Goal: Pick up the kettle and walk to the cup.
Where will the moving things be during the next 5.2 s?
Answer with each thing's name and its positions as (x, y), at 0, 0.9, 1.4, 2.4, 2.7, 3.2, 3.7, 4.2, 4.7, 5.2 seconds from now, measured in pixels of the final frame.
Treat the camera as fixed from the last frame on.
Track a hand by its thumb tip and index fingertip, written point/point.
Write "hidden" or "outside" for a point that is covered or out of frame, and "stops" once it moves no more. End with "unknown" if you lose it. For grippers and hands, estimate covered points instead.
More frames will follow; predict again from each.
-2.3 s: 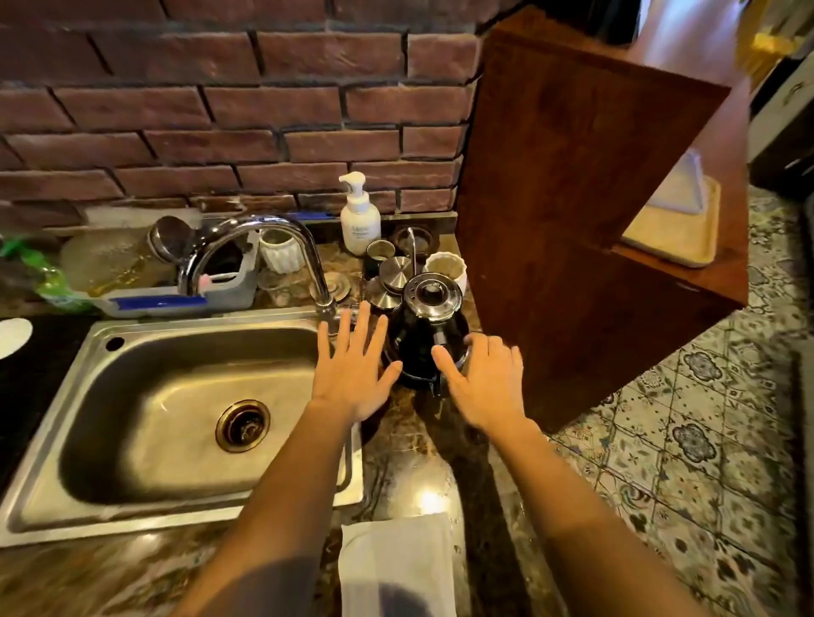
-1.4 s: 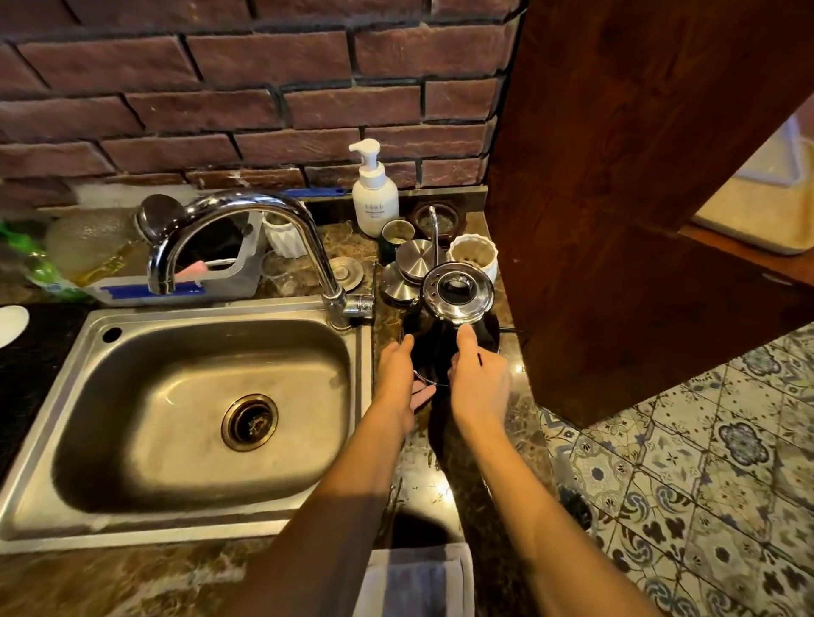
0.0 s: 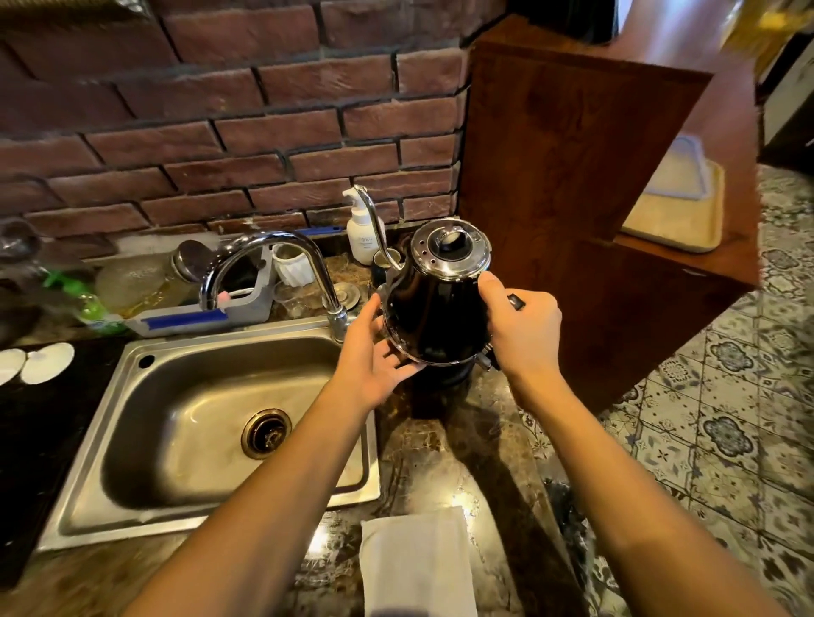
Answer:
black gooseneck kettle: (440, 299) (312, 393) outside hidden hidden outside outside outside outside outside
left hand: (384, 298)/(400, 312) (247, 400)/(279, 388) outside unknown
right hand: (483, 272)/(504, 331) (364, 350)/(431, 451) outside unknown

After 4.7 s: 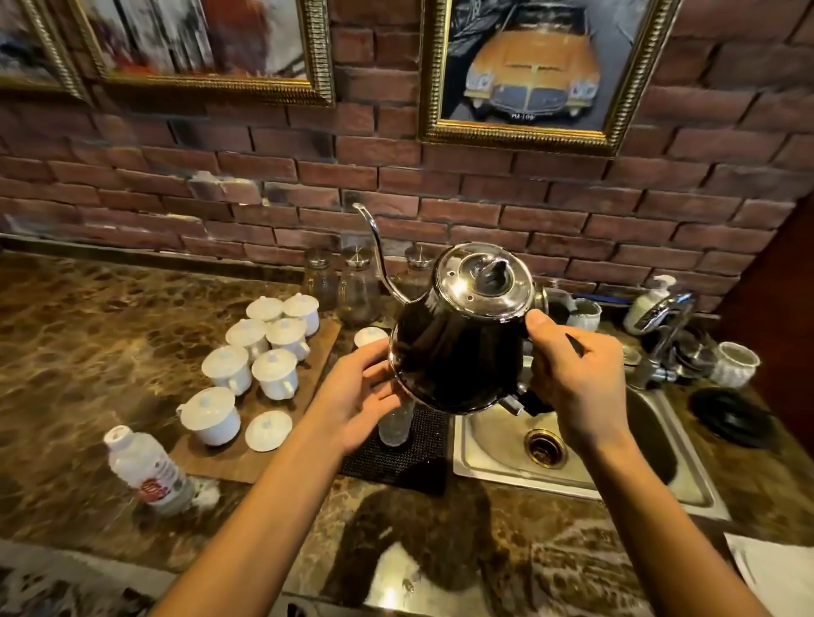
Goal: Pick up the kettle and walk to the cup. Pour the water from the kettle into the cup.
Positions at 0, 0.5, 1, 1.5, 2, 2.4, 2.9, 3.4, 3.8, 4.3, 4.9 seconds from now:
black gooseneck kettle: (462, 333) (490, 348) (456, 357) (419, 392) (423, 421) (425, 451) (422, 478) (438, 482) (450, 455) (444, 429) (441, 419)
left hand: (400, 346)/(412, 343) (438, 336)/(449, 348) (422, 346)/(434, 352) (387, 379)/(412, 388) (396, 411)/(412, 417) (402, 438)/(411, 446) (399, 469)/(409, 483) (413, 478)/(429, 507) (419, 455)/(444, 485) (419, 436)/(441, 461) (419, 428)/(447, 455)
right hand: (529, 310)/(557, 374) (544, 334)/(553, 398) (491, 350)/(493, 416) (448, 385)/(448, 453) (454, 409)/(457, 471) (456, 433)/(459, 494) (449, 453)/(455, 513) (448, 433)/(469, 479) (439, 385)/(468, 415) (424, 357)/(453, 375) (416, 351)/(441, 362)

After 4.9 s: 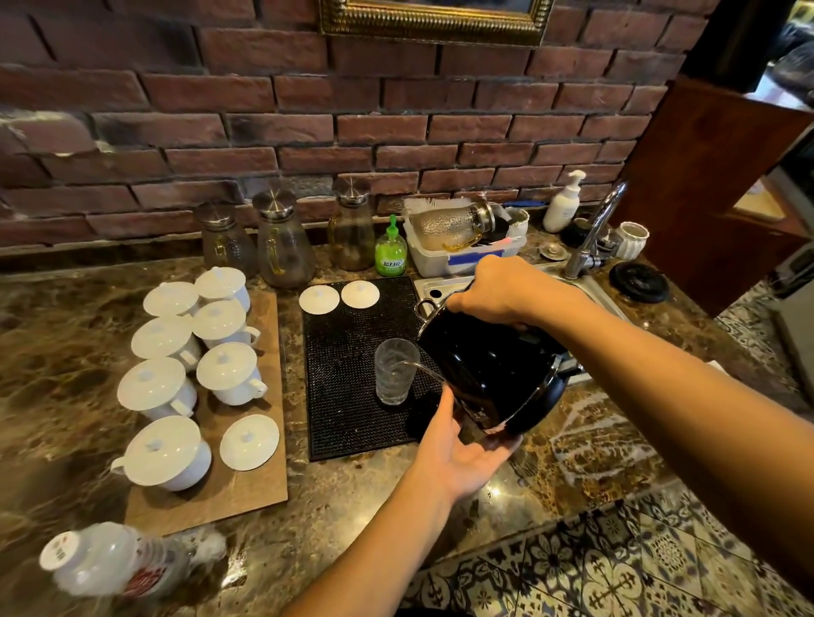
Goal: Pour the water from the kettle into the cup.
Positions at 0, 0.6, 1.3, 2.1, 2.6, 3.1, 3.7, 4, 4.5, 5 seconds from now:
black gooseneck kettle: (492, 364) (489, 357) (487, 349) (477, 321) (475, 291) (493, 285) (498, 290) (496, 294) (490, 371) (515, 400)
left hand: (466, 381)/(495, 396) (465, 376)/(508, 390) (463, 371)/(505, 386) (469, 346)/(503, 349) (466, 320)/(501, 316) (484, 322)/(519, 313) (488, 324)/(524, 323) (486, 330)/(519, 330) (476, 393)/(508, 397) (478, 404)/(472, 397)
right hand: (446, 300)/(484, 305) (437, 290)/(477, 292) (431, 287)/(473, 287) (396, 276)/(436, 260) (384, 256)/(429, 228) (397, 247)/(452, 227) (407, 246)/(460, 228) (406, 248)/(458, 227) (453, 320)/(504, 330) (556, 375)/(585, 418)

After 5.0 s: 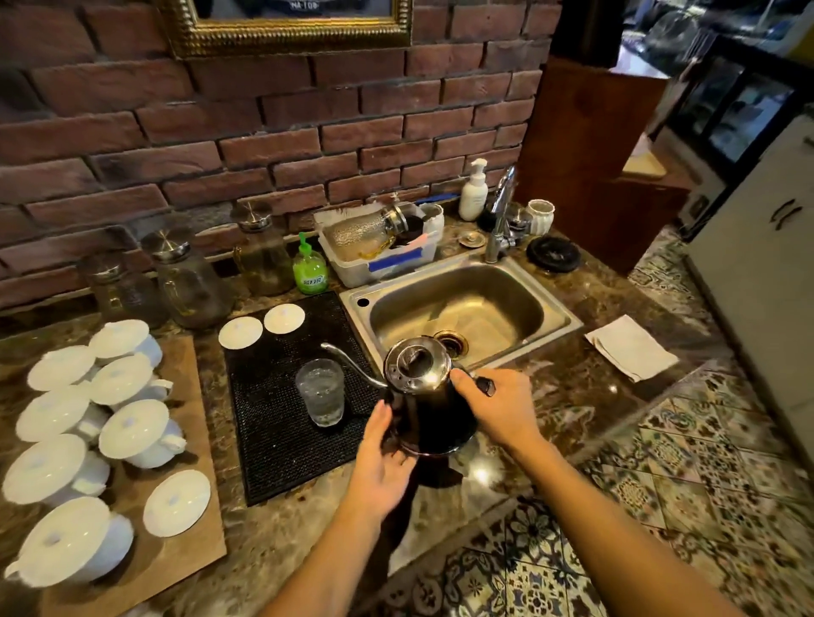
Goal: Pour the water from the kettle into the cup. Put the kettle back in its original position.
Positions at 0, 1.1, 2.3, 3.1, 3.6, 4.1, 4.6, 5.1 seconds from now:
black gooseneck kettle: (429, 399) outside outside outside outside outside outside (799, 131)
left hand: (398, 410)/(398, 402) outside outside outside outside outside outside (769, 168)/(726, 143)
right hand: (453, 369)/(488, 404) outside outside outside outside outside outside outside

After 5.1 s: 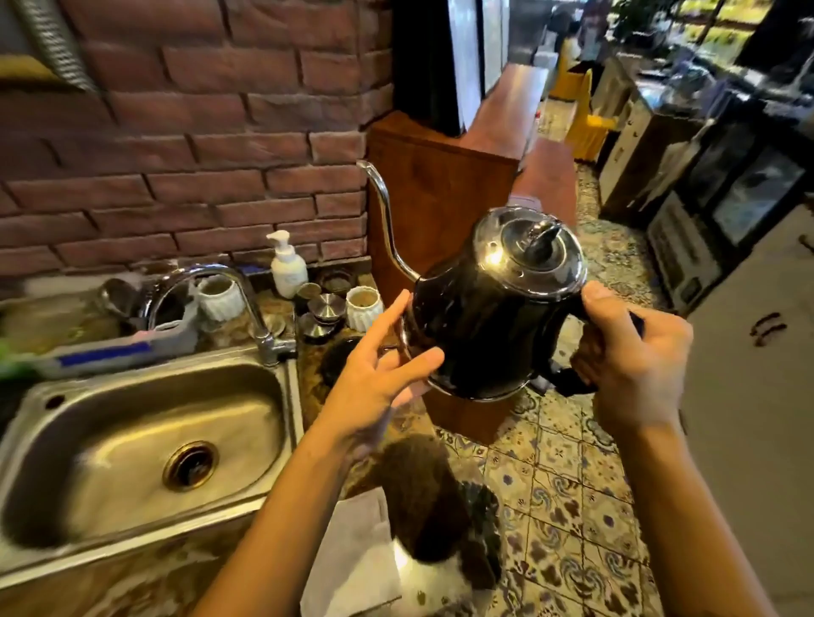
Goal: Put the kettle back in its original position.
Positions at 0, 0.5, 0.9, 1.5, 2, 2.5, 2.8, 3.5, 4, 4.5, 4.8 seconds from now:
black gooseneck kettle: (492, 309) (439, 279) (401, 307) (367, 337) (356, 340) (355, 338) (360, 340) (352, 338) (362, 344) (362, 337) (358, 347)
left hand: (442, 364)/(415, 297) (409, 309)/(378, 289) (371, 322)/(368, 325) (334, 347)/(347, 348) (321, 349)/(338, 349) (324, 353)/(336, 350) (334, 360)/(329, 362) (329, 357)/(320, 360) (344, 358)/(326, 361) (339, 360)/(329, 359) (336, 363)/(326, 367)
right hand: (586, 281)/(599, 355) (501, 251)/(512, 304) (443, 297)/(445, 333) (377, 342)/(364, 351) (355, 341)/(349, 355) (351, 336)/(341, 352) (366, 337)/(363, 358) (348, 333)/(345, 355) (367, 347)/(356, 361) (365, 335)/(357, 349) (360, 346)/(352, 362)

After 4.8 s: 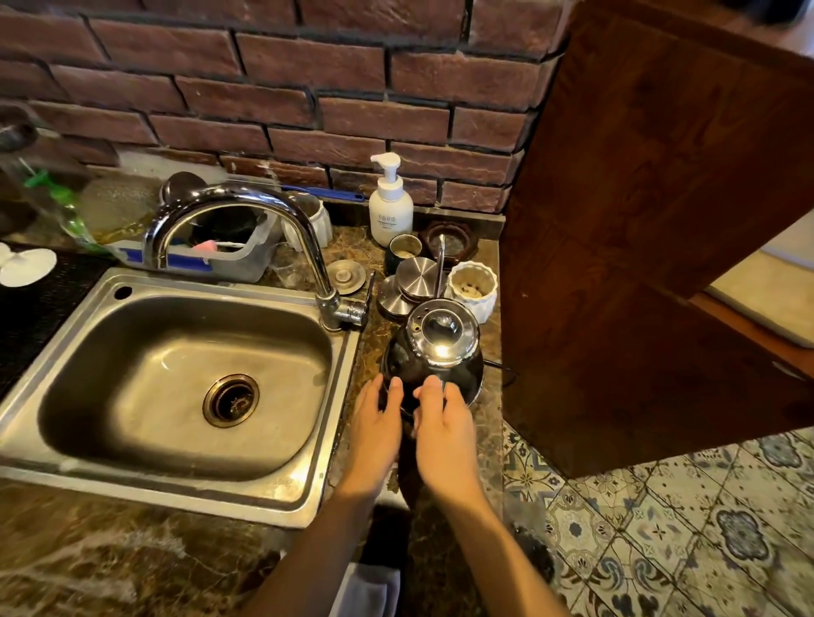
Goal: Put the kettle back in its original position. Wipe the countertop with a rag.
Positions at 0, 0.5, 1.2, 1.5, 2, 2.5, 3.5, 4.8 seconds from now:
black gooseneck kettle: (435, 356) (432, 367) stops
white folded rag: (368, 592) (368, 592) outside outside outside outside (254, 581) (243, 572)
left hand: (394, 377)/(385, 367) (392, 398)/(382, 388) (320, 598)/(312, 550) (301, 601)/(305, 570) outside/(312, 573) outside outside outside
right hand: (431, 376)/(413, 394) (423, 388)/(403, 411) (346, 601)/(373, 547) outside/(360, 593) outside outside outside/(215, 566) (162, 611)/(218, 557)

